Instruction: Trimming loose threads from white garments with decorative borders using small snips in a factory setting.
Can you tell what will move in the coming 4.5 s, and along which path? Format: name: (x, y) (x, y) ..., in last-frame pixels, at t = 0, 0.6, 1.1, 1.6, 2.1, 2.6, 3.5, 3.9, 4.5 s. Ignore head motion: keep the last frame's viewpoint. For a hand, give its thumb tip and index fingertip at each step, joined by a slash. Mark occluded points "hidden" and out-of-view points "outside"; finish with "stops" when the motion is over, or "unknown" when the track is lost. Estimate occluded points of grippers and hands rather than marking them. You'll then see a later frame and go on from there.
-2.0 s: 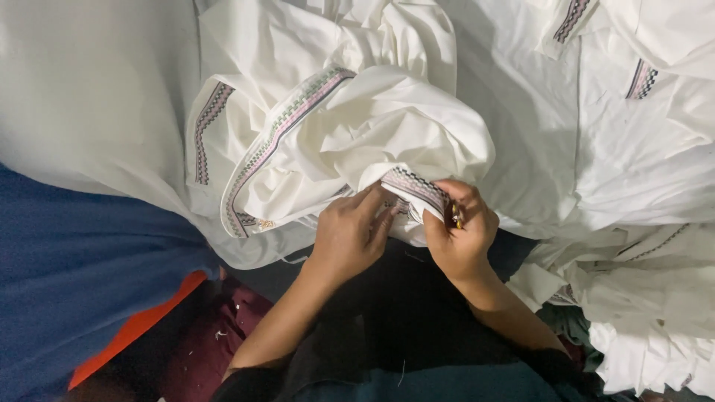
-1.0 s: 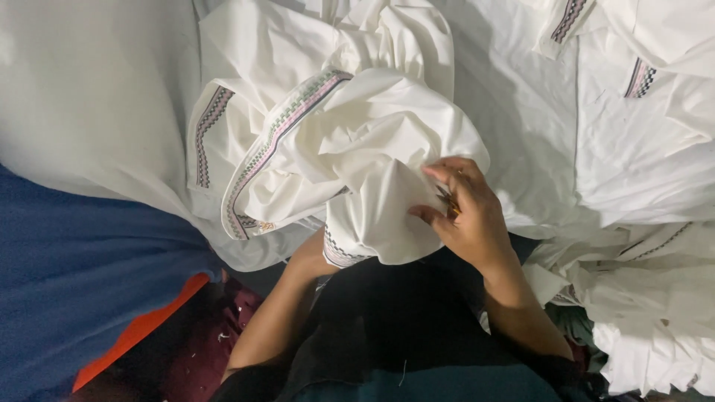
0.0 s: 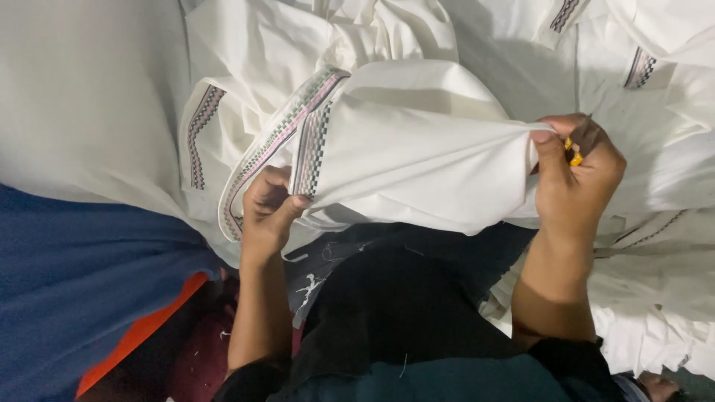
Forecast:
white garment with patterned trim: (357, 123) (351, 129) (392, 106) (399, 110) (399, 115) (400, 112) (403, 120) (410, 113) (400, 108)
yellow thread snips: (573, 151) (614, 143) outside (476, 162) (452, 174) (469, 209) (473, 201) (641, 177) (471, 123)
left hand: (307, 198)/(298, 196) (297, 238)/(278, 226) (314, 177)/(301, 158) (320, 163)/(305, 124) (317, 163)/(304, 129) (317, 165)/(303, 131) (400, 208)/(397, 192) (356, 156)/(355, 131) (361, 189)/(360, 187)
right hand: (546, 127)/(543, 133) (585, 100)/(577, 107) outside (457, 144)/(465, 141) (443, 159)/(443, 161) (455, 194)/(463, 191) (452, 211)/(468, 164) (622, 155)/(632, 145) (461, 132)/(470, 103)

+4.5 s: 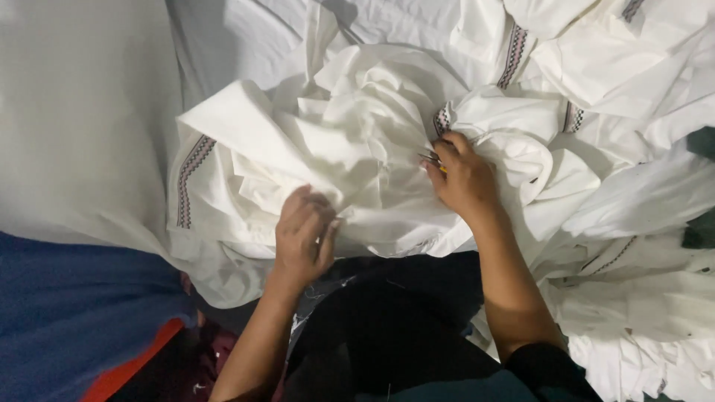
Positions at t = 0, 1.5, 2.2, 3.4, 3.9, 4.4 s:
white garment with patterned trim: (374, 151) (373, 157) (372, 161) stops
yellow thread snips: (437, 163) (404, 194) (422, 190) (393, 265) (389, 249) (387, 251)
left hand: (339, 221)/(339, 220) (365, 172)/(355, 167) (295, 264)/(298, 278) (343, 241)/(344, 242) stops
right hand: (429, 171)/(434, 146) (382, 194)/(392, 175) (403, 177)/(402, 175) (395, 248)/(374, 269) (392, 235)/(376, 259) (388, 237)/(378, 263)

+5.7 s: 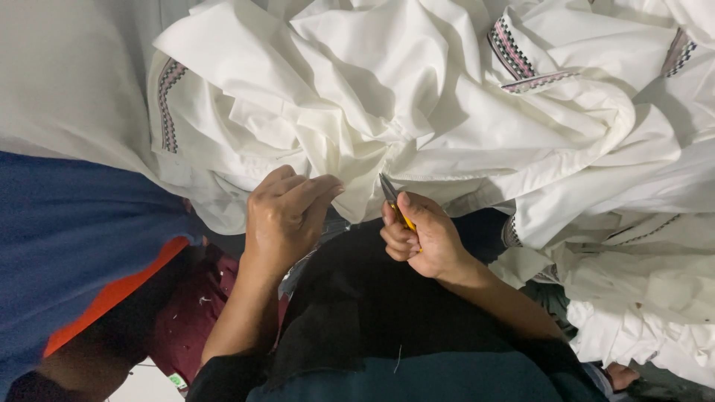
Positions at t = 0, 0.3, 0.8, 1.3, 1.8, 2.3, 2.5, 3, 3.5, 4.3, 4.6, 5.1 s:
white garment with patterned trim: (391, 100) (390, 99) (387, 92) (385, 94) (383, 100) (392, 101) (388, 103) (395, 94) (397, 86) (418, 87) (421, 84) (430, 75)
yellow thread snips: (398, 205) (403, 206) (450, 129) (452, 134) (464, 133) (484, 131) (483, 131) (434, 164) (541, 89) (542, 91) (541, 99) (567, 132)
left hand: (333, 184)/(337, 186) (315, 194)/(322, 198) (287, 167)/(286, 129) (303, 131)/(311, 129) (246, 77)/(199, 44) (261, 188)/(272, 195) (251, 182)/(222, 159) (119, 80)/(103, 60) (391, 149)/(384, 80) (262, 81)/(267, 54) (460, 85)/(490, 50) (504, 87)/(523, 66)
right hand: (402, 192)/(386, 221) (413, 191)/(390, 217) (428, 136)/(438, 110) (432, 137)/(437, 129) (442, 135)/(446, 126) (457, 139)/(462, 132) (457, 137)/(463, 129) (412, 160)/(409, 153) (498, 76)/(533, 63) (498, 89)/(544, 71) (503, 92)/(537, 81) (543, 110)/(562, 97)

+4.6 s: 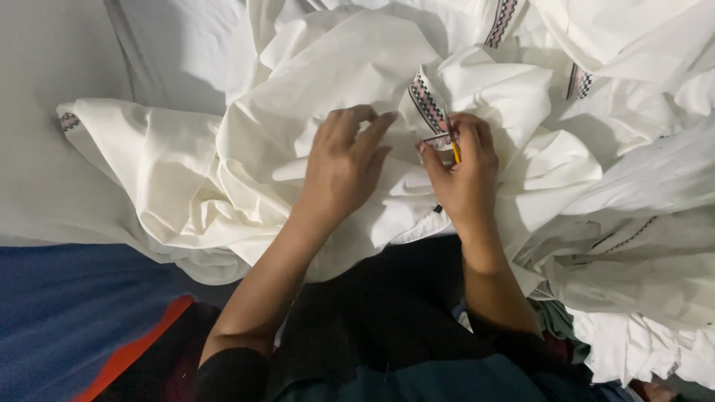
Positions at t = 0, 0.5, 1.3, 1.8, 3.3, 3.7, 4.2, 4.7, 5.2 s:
white garment with patterned trim: (341, 151) (335, 147) (331, 148) (327, 146) (331, 145) (332, 145) (331, 148) (346, 151) (343, 155)
yellow thread snips: (454, 145) (469, 176) (412, 191) (405, 178) (416, 185) (414, 178) (413, 177) (464, 174) (444, 196)
left hand: (378, 146)/(389, 117) (417, 141)/(425, 124) (398, 133)/(400, 133) (392, 140)/(394, 140) (406, 134)/(402, 136) (402, 138)/(401, 138) (398, 137)/(395, 139) (305, 182)/(303, 169) (233, 188)/(222, 180)
right hand: (421, 143)/(445, 132) (443, 161)/(460, 147) (416, 181)/(393, 183) (411, 164)/(397, 186) (429, 176)/(400, 186) (423, 167)/(400, 178) (424, 170)/(400, 182) (444, 170)/(447, 160) (421, 180)/(429, 172)

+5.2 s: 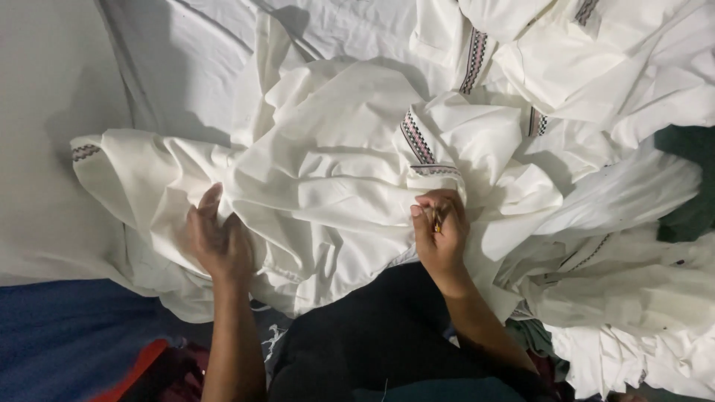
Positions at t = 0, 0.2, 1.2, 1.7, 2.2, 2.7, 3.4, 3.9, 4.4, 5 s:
white garment with patterned trim: (341, 184) (337, 187) (324, 122) (337, 121) (341, 101) (333, 132) (317, 131) (323, 132) (367, 177) (308, 174)
yellow thread snips: (436, 219) (441, 185) (516, 175) (612, 189) (663, 271) (637, 243) (634, 239) (588, 227) (424, 216) (483, 212)
left hand: (231, 218)/(221, 210) (186, 218)/(167, 219) (347, 196)/(337, 154) (318, 150)/(310, 141) (355, 147)/(342, 115) (277, 178)/(280, 199) (273, 176)/(272, 177) (260, 218)/(273, 215) (247, 243)/(265, 240) (184, 150)/(210, 151)
right hand: (415, 204)/(420, 198) (417, 188)/(447, 160) (518, 131)/(529, 157) (590, 149)/(634, 139) (703, 245)/(666, 262) (659, 218)/(639, 224) (649, 208)/(655, 214) (587, 193)/(593, 212) (395, 224)/(396, 201) (338, 273)/(344, 207)

